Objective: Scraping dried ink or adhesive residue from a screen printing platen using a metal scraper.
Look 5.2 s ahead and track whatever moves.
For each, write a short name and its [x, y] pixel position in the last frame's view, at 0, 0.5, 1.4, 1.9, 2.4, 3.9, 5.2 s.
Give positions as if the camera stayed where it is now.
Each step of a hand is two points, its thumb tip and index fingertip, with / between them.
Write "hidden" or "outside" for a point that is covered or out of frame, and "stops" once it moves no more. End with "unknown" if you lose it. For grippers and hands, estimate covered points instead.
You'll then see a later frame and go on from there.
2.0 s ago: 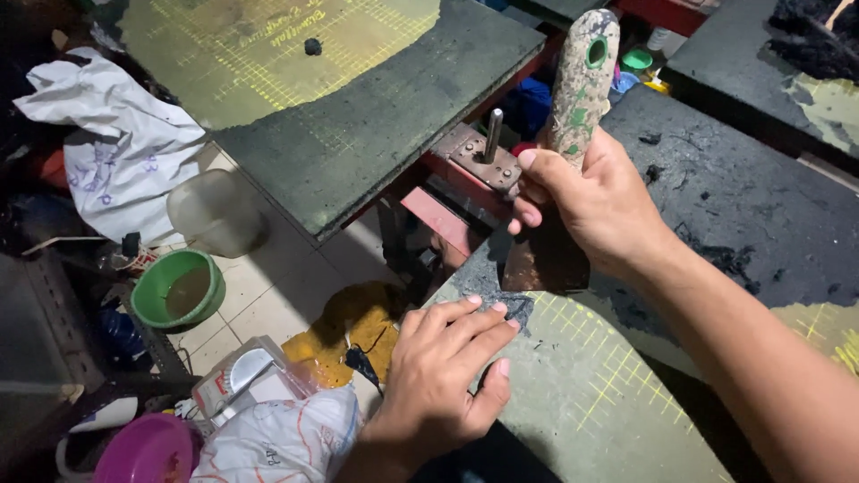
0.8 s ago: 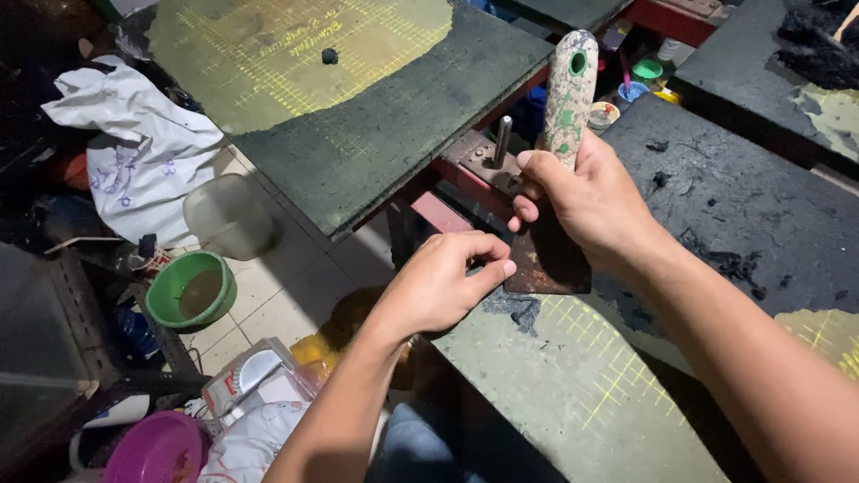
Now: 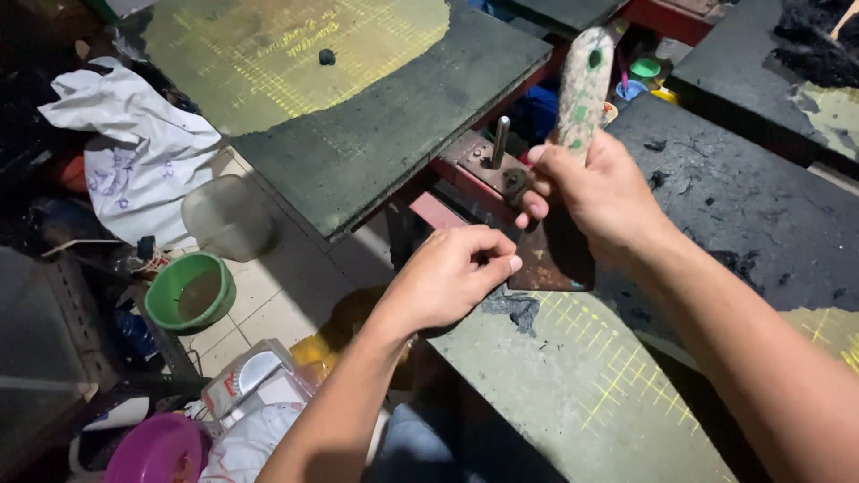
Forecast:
rusty metal scraper with paint-crusted green handle: [566, 169] [571, 173] [566, 176] [574, 174] [569, 179] [584, 126] [576, 182]
left hand: [510, 261]/[515, 267] [509, 272]/[513, 277] [505, 271]/[507, 282] [505, 272]/[506, 283] [508, 270]/[509, 281] [505, 248]/[517, 245] [513, 273]/[507, 281]
right hand: [526, 148]/[536, 164] [524, 163]/[536, 177] [523, 163]/[536, 178] [524, 170]/[532, 186] [528, 157]/[539, 171] [539, 109]/[540, 137] [532, 163]/[542, 176]

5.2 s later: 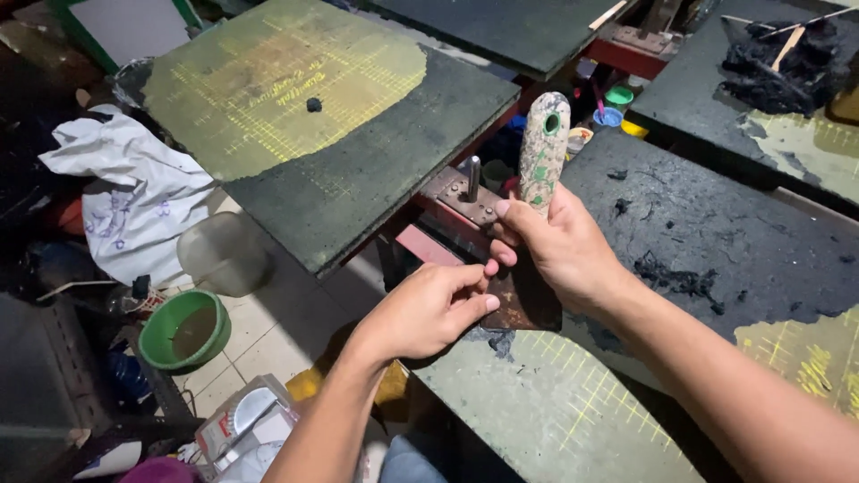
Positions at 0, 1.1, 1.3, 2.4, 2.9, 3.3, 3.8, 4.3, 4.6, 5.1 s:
rusty metal scraper with paint-crusted green handle: [534, 217] [537, 219] [538, 221] [533, 219] [530, 234] [567, 183] [593, 273] [651, 300] [654, 313] [653, 323]
left hand: [488, 302]/[483, 310] [490, 304]/[485, 308] [487, 304]/[482, 308] [484, 307]/[487, 310] [490, 307]/[483, 312] [504, 268]/[493, 285] [509, 297]/[513, 311] [498, 359]/[514, 340] [494, 357]/[506, 342] [493, 356]/[495, 343]
right hand: [494, 202]/[504, 214] [496, 213]/[507, 227] [497, 215]/[507, 229] [491, 212]/[501, 224] [492, 203]/[501, 215] [556, 163]/[540, 156] [548, 293]/[586, 262] [614, 296]/[651, 297] [609, 307]/[668, 322] [603, 320]/[666, 320]

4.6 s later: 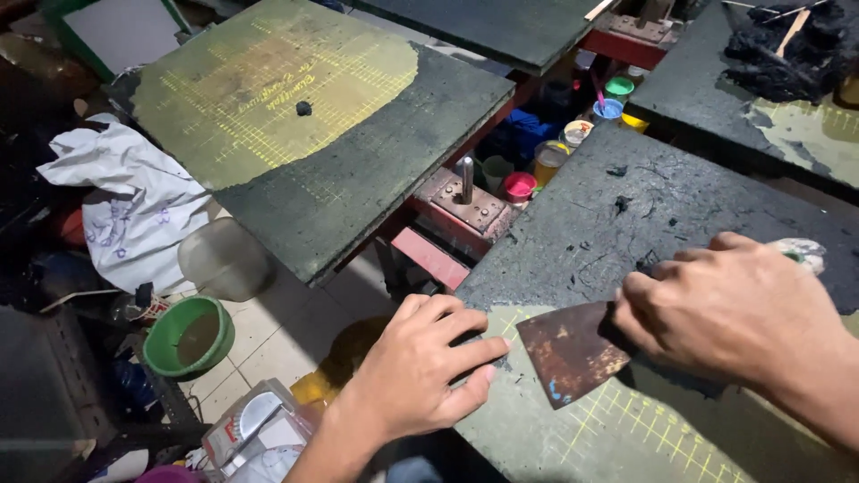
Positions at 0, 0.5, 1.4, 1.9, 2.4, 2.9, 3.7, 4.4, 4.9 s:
rusty metal scraper with paint-crusted green handle: [658, 315] [657, 326] [650, 324] [658, 337] [651, 339] [655, 327] [641, 319] [639, 321] [660, 335]
left hand: [490, 366]/[502, 349] [488, 366]/[491, 351] [488, 377]/[505, 322] [480, 362]/[491, 348] [484, 365]/[490, 351] [487, 366]/[497, 353] [488, 358]/[495, 348] [489, 359]/[497, 346] [488, 364]/[492, 359]
right hand: [610, 310]/[673, 325] [604, 323]/[671, 323] [618, 300]/[672, 321] [602, 340]/[673, 336] [599, 323]/[671, 334] [605, 311]/[667, 320] [595, 312]/[668, 320] [599, 299]/[657, 326] [599, 327]/[679, 346]

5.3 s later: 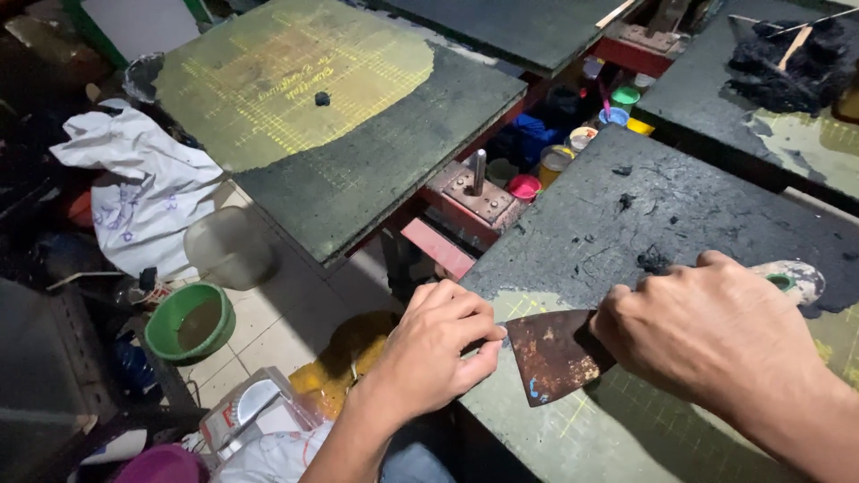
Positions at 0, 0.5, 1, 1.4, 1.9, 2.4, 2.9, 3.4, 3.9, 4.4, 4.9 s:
rusty metal scraper with paint-crusted green handle: [654, 326] [664, 279] [654, 382] [641, 365] [635, 358] [630, 354] [645, 349] [637, 351] [629, 346] [640, 350] [616, 343]
left hand: [498, 343]/[497, 343] [489, 340]/[500, 333] [488, 338]/[498, 334] [488, 333]/[492, 335] [491, 337]/[495, 336] [500, 352]/[500, 341] [491, 350]/[499, 335] [492, 345]/[502, 341] [489, 353]/[501, 342] [486, 355]/[496, 342] [482, 348]/[497, 336]
right hand: [610, 316]/[668, 347] [650, 318]/[630, 240] [657, 408]/[606, 346] [636, 386]/[598, 339] [629, 376]/[595, 336] [624, 378]/[592, 339] [643, 373]/[606, 330] [630, 373]/[599, 333] [625, 370]/[591, 332] [623, 372]/[592, 331] [616, 365]/[611, 340]

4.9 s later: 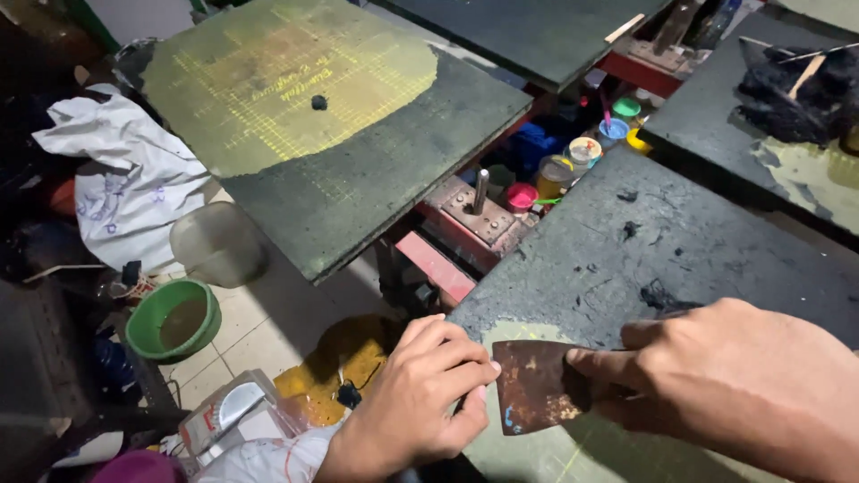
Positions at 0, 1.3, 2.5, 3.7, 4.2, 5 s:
rusty metal scraper with paint-crusted green handle: [617, 384] [635, 365] [668, 418] [662, 410] [651, 400] [641, 419]
left hand: [480, 388]/[496, 374] [476, 381]/[516, 361] [548, 472]/[542, 388] [534, 463]/[535, 393] [528, 482]/[532, 389] [499, 481]/[521, 415]
right hand: [617, 407]/[612, 379] [625, 387]/[607, 342] outside/[619, 403] [658, 464]/[625, 387] outside/[609, 369] outside/[594, 389]

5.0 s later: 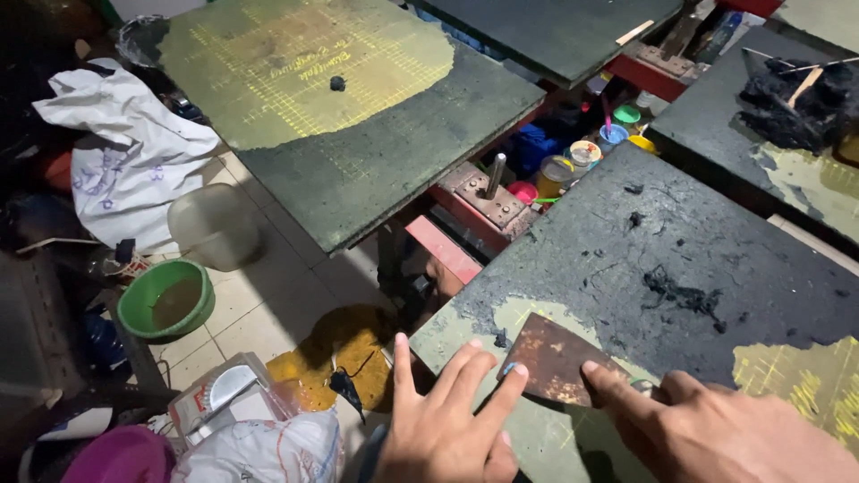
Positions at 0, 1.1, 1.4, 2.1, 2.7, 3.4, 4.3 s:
rusty metal scraper with paint-crusted green handle: [631, 389] [628, 386] [638, 378] [637, 375] [648, 372] [630, 376] [626, 383]
left hand: [498, 440]/[520, 380] [491, 444]/[511, 378] [548, 468]/[558, 372] [546, 468]/[539, 364] [553, 453]/[554, 359] [553, 435]/[535, 361] [527, 425]/[528, 369]
right hand: outside/[588, 362] outside/[596, 350] [624, 447]/[607, 348] [619, 482]/[606, 350] [635, 435]/[617, 343] outside/[605, 361] outside/[582, 352]

